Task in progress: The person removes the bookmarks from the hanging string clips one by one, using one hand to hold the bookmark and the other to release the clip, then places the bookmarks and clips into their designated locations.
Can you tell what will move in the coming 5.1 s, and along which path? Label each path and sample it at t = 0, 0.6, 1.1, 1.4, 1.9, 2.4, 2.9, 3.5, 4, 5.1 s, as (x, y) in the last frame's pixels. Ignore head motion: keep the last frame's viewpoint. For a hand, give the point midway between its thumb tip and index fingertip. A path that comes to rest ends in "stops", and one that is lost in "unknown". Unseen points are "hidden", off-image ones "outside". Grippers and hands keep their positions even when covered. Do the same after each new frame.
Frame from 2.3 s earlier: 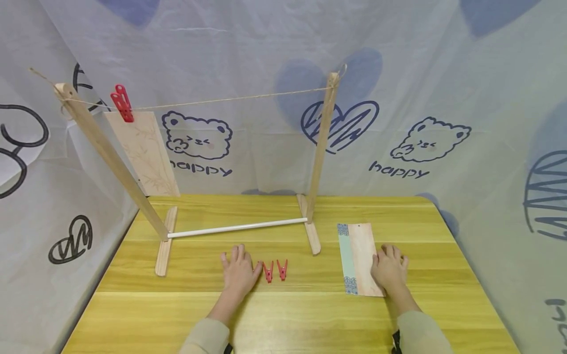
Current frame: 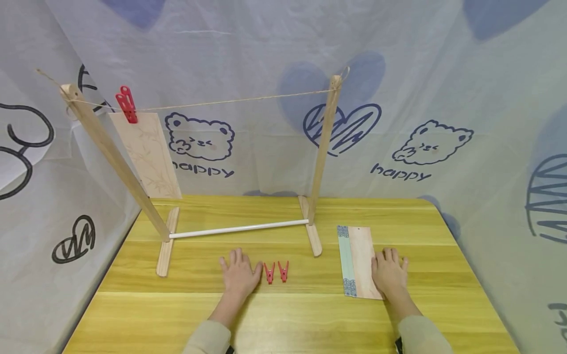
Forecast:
left hand: (253, 257) (245, 243) (232, 229) (220, 222) (196, 203) (178, 188) (165, 174) (149, 153) (138, 140) (116, 113)
right hand: (369, 251) (368, 243) (359, 233) (351, 226) (335, 214) (317, 204) (294, 196) (273, 186) (258, 180) (234, 173)

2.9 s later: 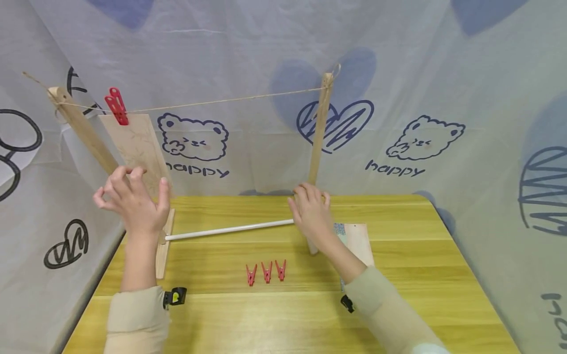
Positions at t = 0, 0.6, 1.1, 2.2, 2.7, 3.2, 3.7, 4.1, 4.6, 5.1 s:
left hand: (158, 175) (141, 154) (129, 142) (106, 114) (101, 105) (105, 99) (114, 97) (116, 96) (123, 98) (121, 98)
right hand: (289, 194) (267, 184) (253, 179) (228, 173) (218, 172) (204, 171) (190, 168) (183, 168) (178, 167) (176, 166)

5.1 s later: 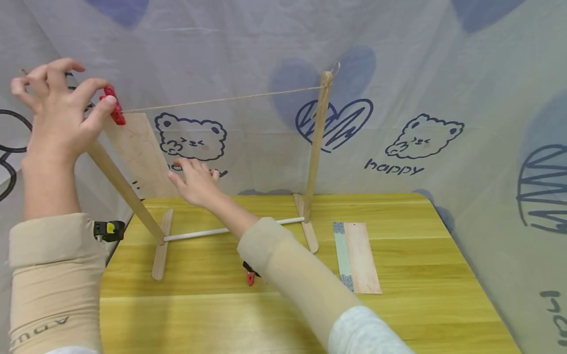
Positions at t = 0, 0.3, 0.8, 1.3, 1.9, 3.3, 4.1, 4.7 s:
cream bookmark with bamboo pattern: (141, 155) (141, 155) (141, 156) (142, 159) (143, 158) (160, 160) (163, 160) (172, 160)
red plastic clothespin: (115, 104) (114, 105) (113, 103) (113, 104) (113, 102) (108, 91) (108, 88) (119, 99)
left hand: (117, 98) (115, 97) (113, 94) (113, 96) (115, 94) (109, 86) (109, 83) (121, 96)
right hand: (174, 166) (170, 167) (168, 171) (169, 171) (170, 169) (185, 168) (187, 168) (195, 168)

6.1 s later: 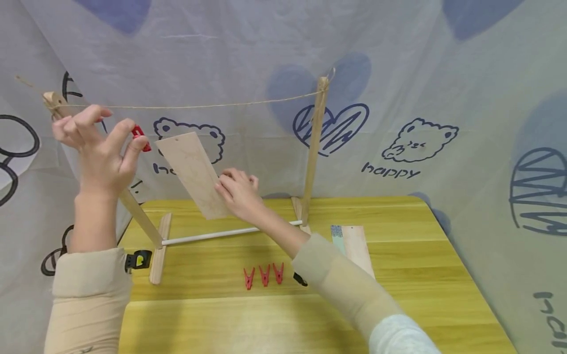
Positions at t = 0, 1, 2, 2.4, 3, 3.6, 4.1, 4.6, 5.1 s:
cream bookmark with bamboo pattern: (197, 176) (229, 183) (273, 192) (294, 196) (307, 203) (324, 210) (338, 217) (348, 223) (361, 232)
red plastic clothespin: (141, 138) (160, 160) (181, 184) (191, 195) (198, 206) (208, 219) (210, 228) (212, 238) (215, 250)
left hand: (145, 138) (164, 162) (188, 186) (197, 194) (205, 205) (214, 216) (217, 225) (218, 234) (223, 242)
right hand: (218, 187) (248, 195) (285, 204) (303, 206) (317, 213) (330, 218) (343, 222) (353, 226) (365, 235)

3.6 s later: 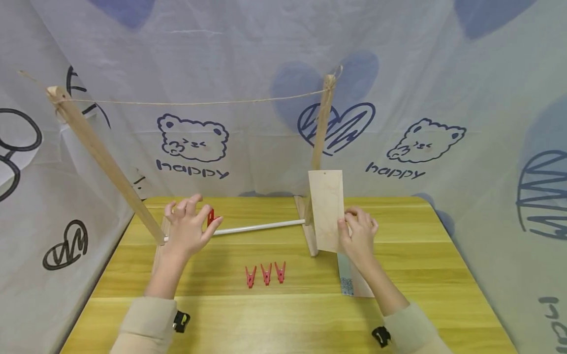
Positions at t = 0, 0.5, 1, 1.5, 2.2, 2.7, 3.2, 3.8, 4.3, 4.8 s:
cream bookmark with bamboo pattern: (328, 210) (341, 218) (351, 224) (364, 233) (371, 246) (373, 254) (373, 257) (371, 260) stops
red plastic clothespin: (211, 217) (213, 227) (214, 236) (217, 249) (222, 260) (227, 266) hidden hidden hidden hidden
left hand: (217, 215) (219, 223) (220, 233) (225, 241) (228, 252) (233, 255) (235, 260) (237, 265) stops
right hand: (334, 218) (347, 223) (357, 227) (368, 236) (376, 245) (378, 251) (378, 253) (376, 253) stops

